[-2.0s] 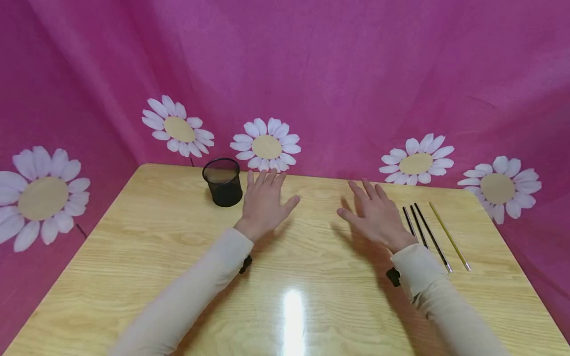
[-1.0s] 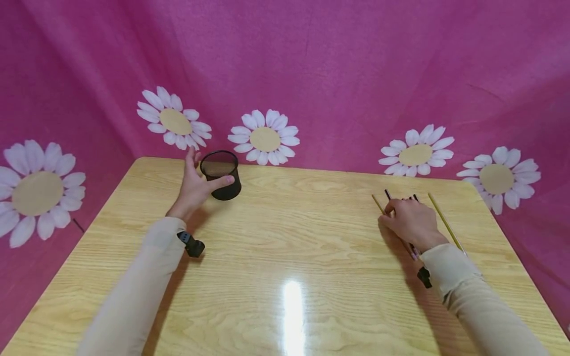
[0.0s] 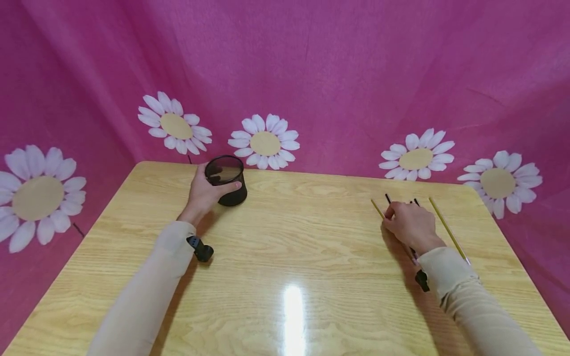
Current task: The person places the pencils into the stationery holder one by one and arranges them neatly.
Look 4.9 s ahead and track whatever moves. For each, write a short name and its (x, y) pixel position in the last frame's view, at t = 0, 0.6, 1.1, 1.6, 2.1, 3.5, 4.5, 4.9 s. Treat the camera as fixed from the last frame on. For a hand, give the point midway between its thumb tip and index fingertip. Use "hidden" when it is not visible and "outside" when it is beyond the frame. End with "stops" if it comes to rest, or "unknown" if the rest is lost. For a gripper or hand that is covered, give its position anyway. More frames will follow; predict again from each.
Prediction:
black mesh pencil holder: (226, 181) (265, 189) (298, 204) (312, 220) (317, 225) stops
yellow pencil: (391, 227) (391, 227) (391, 227) (391, 227) (391, 227) (391, 228) (371, 206) (362, 196)
left hand: (235, 173) (271, 181) (304, 197) (318, 212) (322, 218) (322, 225) stops
right hand: (384, 218) (385, 219) (384, 218) (385, 218) (385, 219) (385, 219) (368, 194) (360, 185)

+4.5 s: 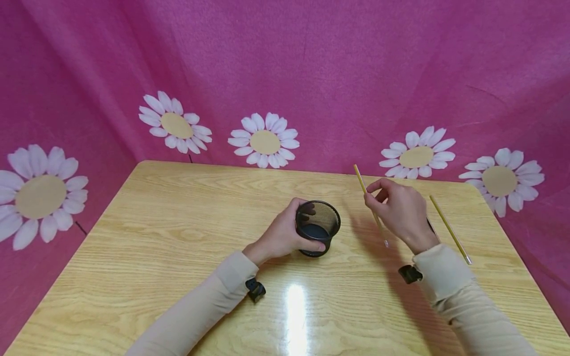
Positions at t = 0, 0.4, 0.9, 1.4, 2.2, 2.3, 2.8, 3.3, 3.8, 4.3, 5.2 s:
yellow pencil: (371, 205) (361, 195) (350, 182) (335, 178) (320, 198) (319, 201) (314, 208) (311, 209) (305, 211) stops
right hand: (368, 193) (359, 184) (350, 174) (337, 173) (323, 192) (321, 195) (316, 203) (313, 207) (307, 207) (305, 207) (337, 195)

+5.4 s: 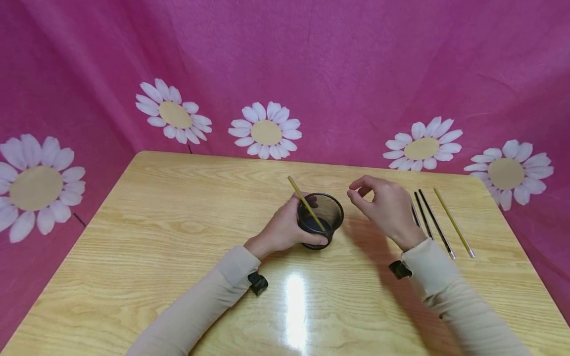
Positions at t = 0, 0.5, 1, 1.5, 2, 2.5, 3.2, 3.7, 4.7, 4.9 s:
dark blue pencil: (405, 218) (405, 218) (405, 218) (405, 218) (404, 217) (397, 211) (363, 201) (352, 194) (334, 172) (330, 172)
right hand: (351, 190) (380, 194) (393, 198) (397, 204) (397, 204) (391, 198) (359, 188) (349, 183) (336, 167) (331, 166)

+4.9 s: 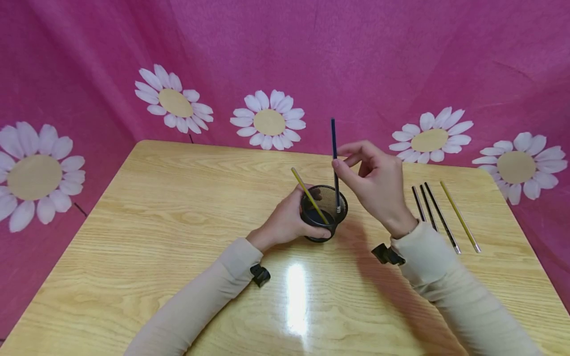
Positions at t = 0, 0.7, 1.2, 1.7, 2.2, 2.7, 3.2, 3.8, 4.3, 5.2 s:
dark blue pencil: (336, 165) (321, 186) (317, 191) (313, 193) stops
right hand: (337, 159) (323, 180) (318, 186) (315, 189) (314, 189) (331, 181) (356, 186) (385, 197) (406, 200) (420, 210)

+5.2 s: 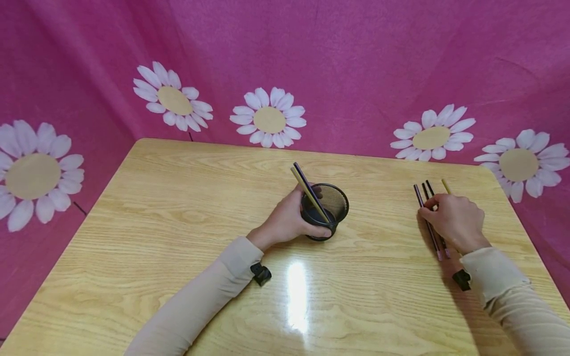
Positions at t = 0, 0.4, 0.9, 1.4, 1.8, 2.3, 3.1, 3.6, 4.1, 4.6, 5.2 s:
dark blue pencil: (427, 222) (425, 220) (403, 209) (376, 197) (361, 188) (349, 178) (338, 160) (326, 176) (321, 184) (318, 187) (315, 187)
right hand: (421, 209) (419, 206) (398, 196) (372, 184) (359, 176) (347, 166) (340, 152) (328, 168) (323, 177) (320, 182) (317, 182)

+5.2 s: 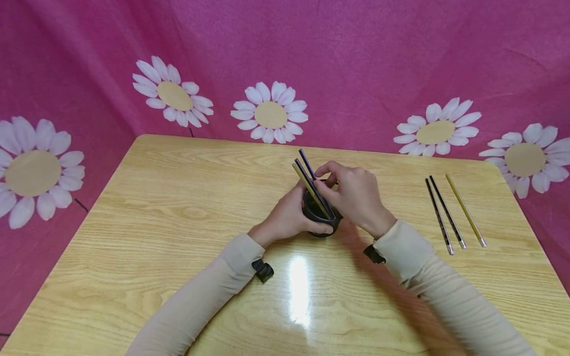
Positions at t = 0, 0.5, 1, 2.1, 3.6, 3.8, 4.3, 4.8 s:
black pencil: (439, 216) (439, 216) (439, 216) (439, 216) (439, 216) (440, 215) (439, 217) (424, 209)
right hand: (319, 179) (327, 175) (352, 171) (403, 187) (434, 206) (434, 207) (433, 208) (417, 200)

